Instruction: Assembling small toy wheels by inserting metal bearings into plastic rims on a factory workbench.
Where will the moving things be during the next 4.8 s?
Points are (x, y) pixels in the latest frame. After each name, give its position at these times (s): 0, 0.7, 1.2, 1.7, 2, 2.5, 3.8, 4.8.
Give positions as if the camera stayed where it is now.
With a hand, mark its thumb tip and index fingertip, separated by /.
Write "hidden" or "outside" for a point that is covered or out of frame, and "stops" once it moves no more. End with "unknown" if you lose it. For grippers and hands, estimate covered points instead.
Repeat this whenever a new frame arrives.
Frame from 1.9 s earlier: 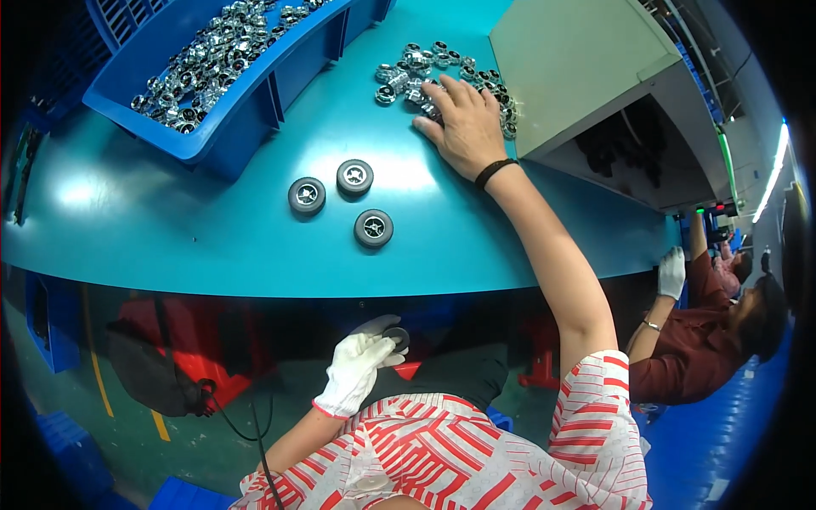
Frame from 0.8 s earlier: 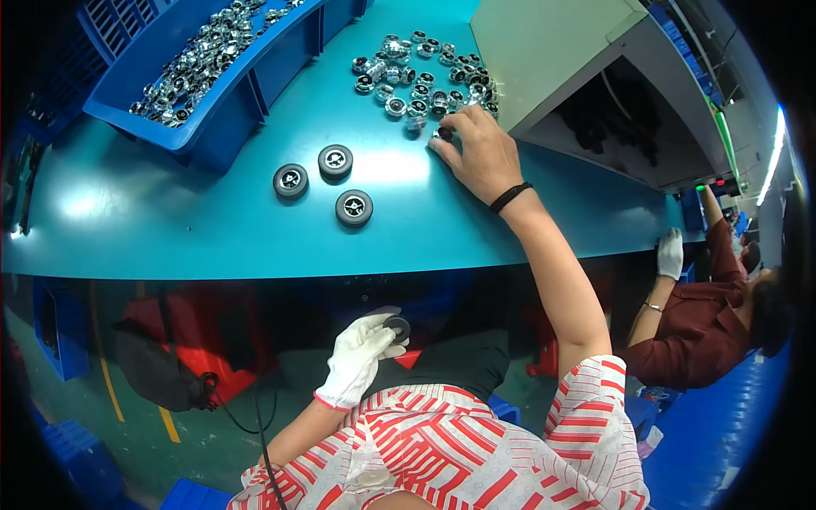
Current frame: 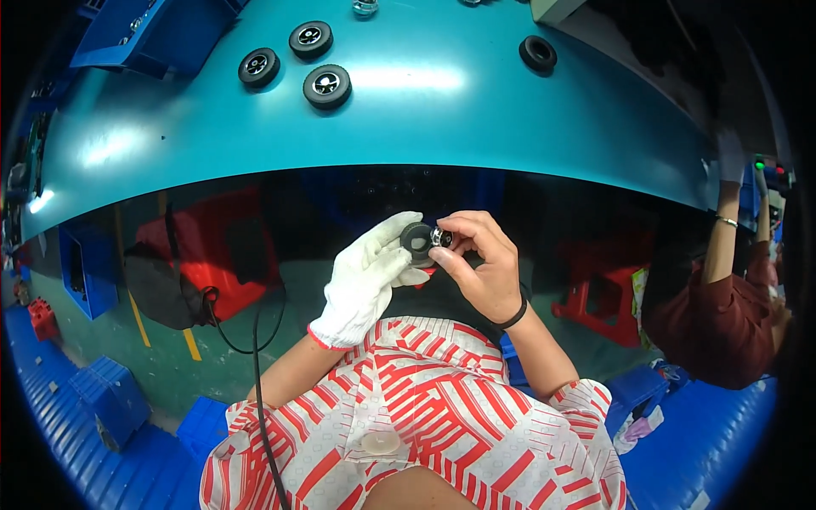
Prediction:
black rubber tire: (418, 240) (418, 242) (416, 241) (416, 251) (423, 242) (402, 232) (412, 220) (412, 238)
chrome wheel hub: (441, 237) (433, 245) (427, 244) (419, 259) (423, 249) hidden (413, 224) (411, 241)
left hand: (406, 246)/(413, 217) (405, 249)/(408, 220) (410, 252)/(409, 221) (422, 271)/(409, 235) (425, 261)/(416, 225) (395, 230)/(396, 215) (414, 225)/(415, 211) (414, 246)/(406, 223)
right hand: (439, 251)/(443, 225) (433, 258)/(438, 232) (433, 259)/(432, 236) (427, 273)/(425, 231) (435, 257)/(430, 233) (407, 247)/(413, 225) (422, 237)/(423, 206) (417, 249)/(417, 222)

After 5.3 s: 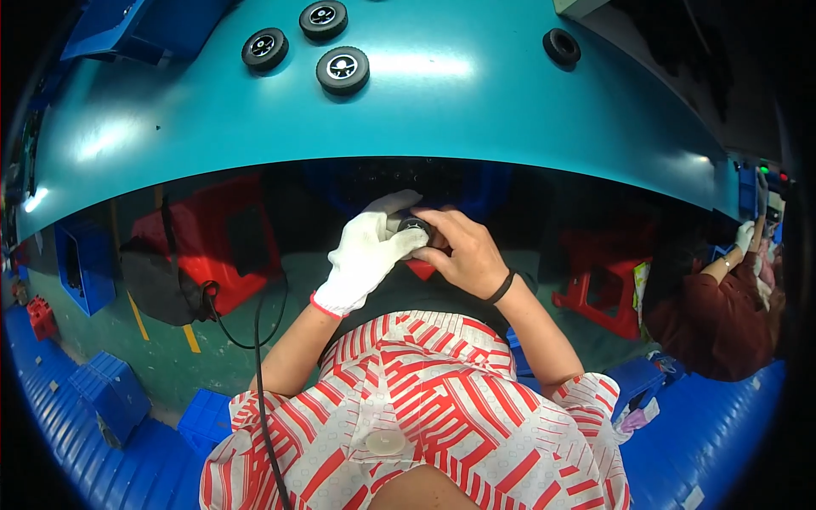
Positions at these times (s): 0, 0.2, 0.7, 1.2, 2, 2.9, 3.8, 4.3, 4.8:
left hand: (422, 231)/(417, 209) (425, 236)/(422, 219) (422, 234)/(417, 220) (427, 241)/(420, 220) (419, 242)/(410, 217) (424, 248)/(416, 219) (421, 249)/(413, 222) (415, 245)/(410, 209) (414, 248)/(405, 203)

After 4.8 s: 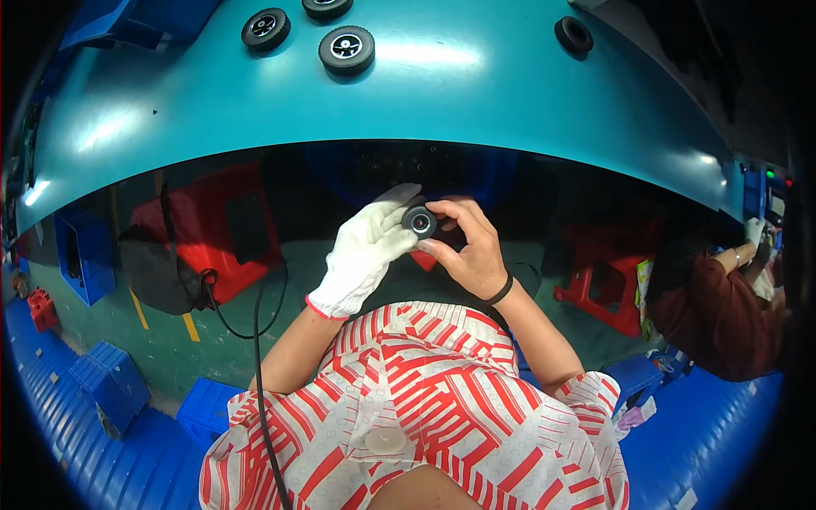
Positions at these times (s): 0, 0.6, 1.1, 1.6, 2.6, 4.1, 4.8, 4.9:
black rubber tire: (420, 222) (418, 224) (419, 224) (423, 226) (428, 58) hidden hidden hidden
chrome wheel hub: (420, 222) (418, 224) (420, 226) (424, 227) (426, 55) hidden hidden hidden
black rubber tire: (574, 36) (574, 36) (574, 36) (574, 36) (574, 36) (574, 36) (568, 43) (542, 60)
left hand: (416, 236)/(407, 191) (405, 215)/(406, 195) (416, 230)/(411, 204) (420, 231)/(412, 200) (403, 160)/(395, 88) (435, 231)/(442, 190) (479, 223)/(507, 193) (463, 222)/(475, 169)
right hand: (426, 243)/(433, 208) (421, 245)/(429, 206) (432, 231)/(432, 208) (435, 221)/(430, 205) (427, 34)/(440, 35) (490, 218)/(500, 195) (552, 57)/(567, 26) (528, 85)/(548, 42)

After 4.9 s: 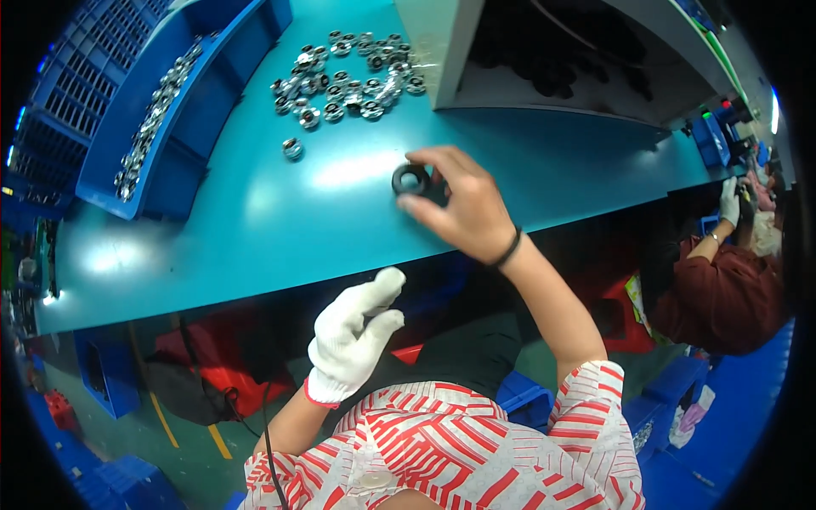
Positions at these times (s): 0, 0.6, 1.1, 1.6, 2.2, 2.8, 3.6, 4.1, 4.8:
black rubber tire: (411, 181) (366, 330) (359, 328) (353, 327) (326, 325) (363, 334) (377, 337) stops
chrome wheel hub: (292, 149) (292, 149) (292, 149) (292, 149) (321, 163) (359, 193) (386, 338) (389, 347) (384, 337)
left hand: (397, 318)/(393, 278) (359, 343)/(352, 304) (356, 345)/(346, 302) (354, 343)/(345, 302) (318, 333)/(325, 300) (358, 346)/(356, 304) (394, 349)/(377, 312) (396, 354)/(380, 319) (393, 341)/(386, 321)
right hand: (414, 201)/(417, 160) (377, 353)/(372, 298) (374, 351)/(366, 301) (359, 268)/(348, 244) (326, 165)/(324, 153) (368, 198)/(367, 180) (400, 351)/(392, 335) stops

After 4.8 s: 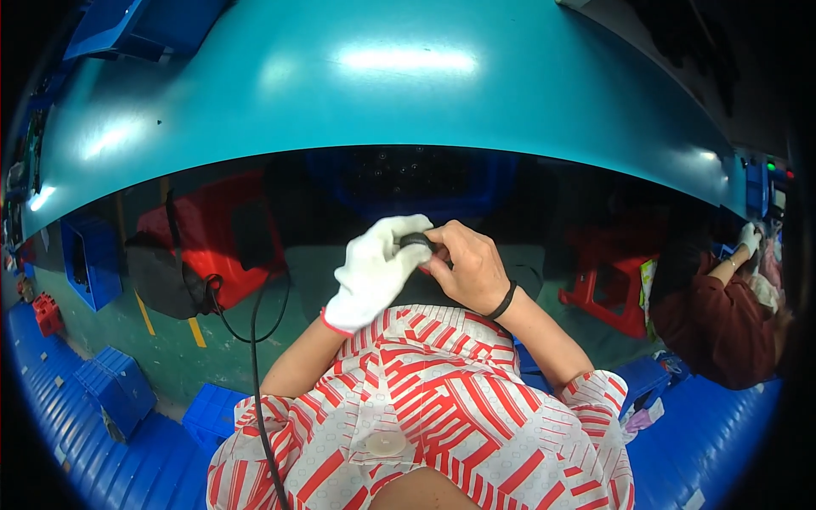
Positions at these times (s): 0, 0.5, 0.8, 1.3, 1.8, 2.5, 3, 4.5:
left hand: (426, 249)/(421, 222) (421, 242)/(417, 220) (417, 247)/(410, 211) (419, 253)/(412, 207) (415, 250)/(405, 211) (420, 249)/(403, 208) (417, 255)/(406, 216) (415, 248)/(406, 221)
right hand: (430, 256)/(431, 239) (430, 251)/(431, 233) (432, 237)/(433, 222) (427, 253)/(432, 213) (427, 245)/(423, 229) (426, 238)/(421, 233) (422, 245)/(418, 245) (422, 262)/(420, 226)

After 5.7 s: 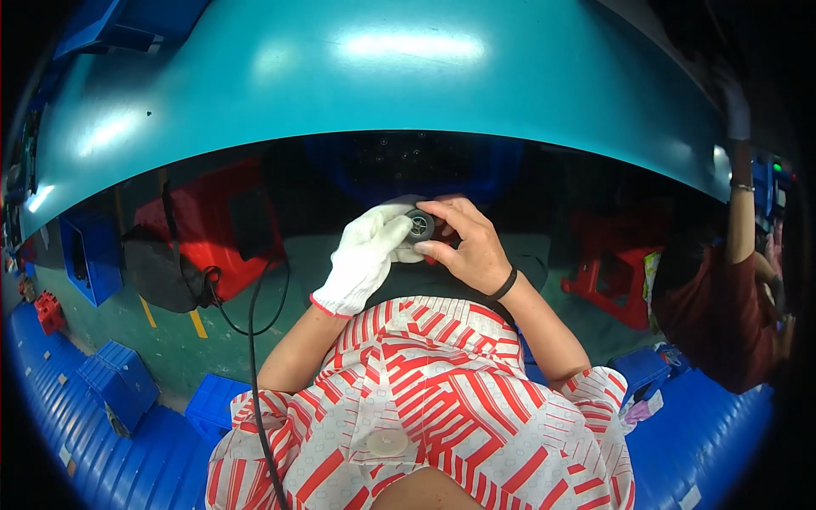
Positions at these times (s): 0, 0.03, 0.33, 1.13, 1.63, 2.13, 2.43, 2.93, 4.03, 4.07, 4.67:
black rubber tire: (418, 226) (419, 226) (418, 228) (256, 52) stops
chrome wheel hub: (418, 226) (419, 226) (418, 228) (254, 50) stops
black rubber tire: hidden hidden hidden hidden (666, 51) (613, 57) (451, 195) (411, 227) (383, 195) (382, 192) (404, 198)
chrome wheel hub: hidden hidden hidden outside outside outside outside hidden outside outside (411, 204)
left hand: (412, 225)/(413, 207) (410, 223)/(413, 207) (406, 219)/(415, 202) (377, 205)/(395, 190) (423, 202)/(429, 188) (427, 214)/(433, 194) (428, 236)/(406, 159) (423, 258)/(404, 190) (375, 204)/(374, 173) (373, 203)/(373, 172) (401, 211)/(400, 179)
right hand: (423, 248)/(423, 209) (424, 249)/(424, 209) (424, 248)/(424, 207) (307, 75)/(313, 13) (665, 50)/(674, 45) (614, 87)/(618, 69) (491, 202)/(456, 195) (443, 227)/(414, 223) outside outside (415, 215)/(416, 190)

